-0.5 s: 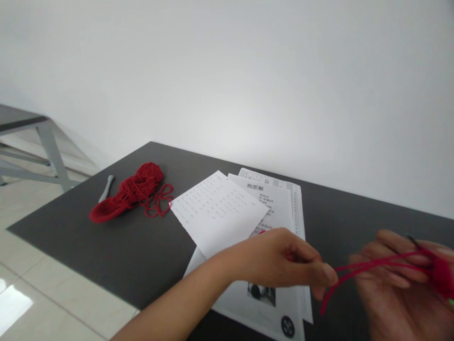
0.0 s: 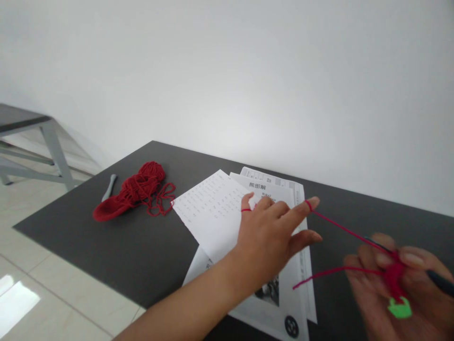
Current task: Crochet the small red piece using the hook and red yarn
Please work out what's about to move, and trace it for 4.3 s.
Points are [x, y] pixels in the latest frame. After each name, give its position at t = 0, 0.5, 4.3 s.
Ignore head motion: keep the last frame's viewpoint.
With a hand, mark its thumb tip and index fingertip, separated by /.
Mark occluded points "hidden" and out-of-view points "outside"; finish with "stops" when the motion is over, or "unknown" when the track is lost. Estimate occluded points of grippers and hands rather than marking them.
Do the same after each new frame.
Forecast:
dark-handled crochet hook: [434, 278] [400, 282] [339, 252]
small red crochet piece with green stitch marker: [394, 278] [348, 260] [322, 238]
left hand: [334, 235]/[316, 210] [386, 298]/[324, 191] [310, 239]/[302, 191]
right hand: [411, 273]/[404, 275] [354, 263]/[357, 266] [341, 249]/[335, 244]

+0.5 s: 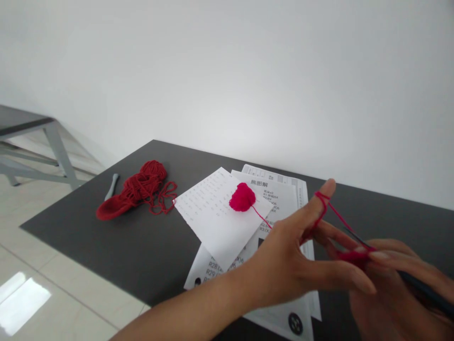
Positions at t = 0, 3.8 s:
dark-handled crochet hook: [411, 281] [345, 250]
small red crochet piece with green stitch marker: [355, 258] [327, 236]
left hand: [397, 299]/[329, 187] [314, 236]/[305, 187]
right hand: [361, 261]/[364, 264] [348, 247]/[341, 242]

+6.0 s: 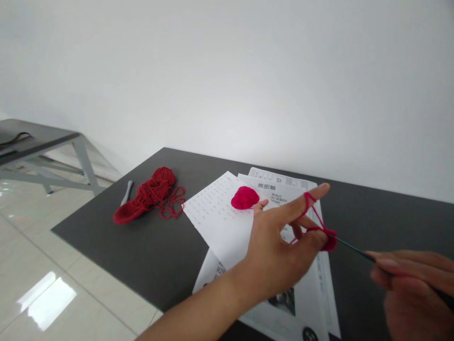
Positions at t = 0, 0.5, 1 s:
small red crochet piece with green stitch marker: [328, 240] [332, 250] [327, 239]
left hand: [319, 232]/[330, 191] [326, 245]/[348, 209] [319, 234]/[331, 205]

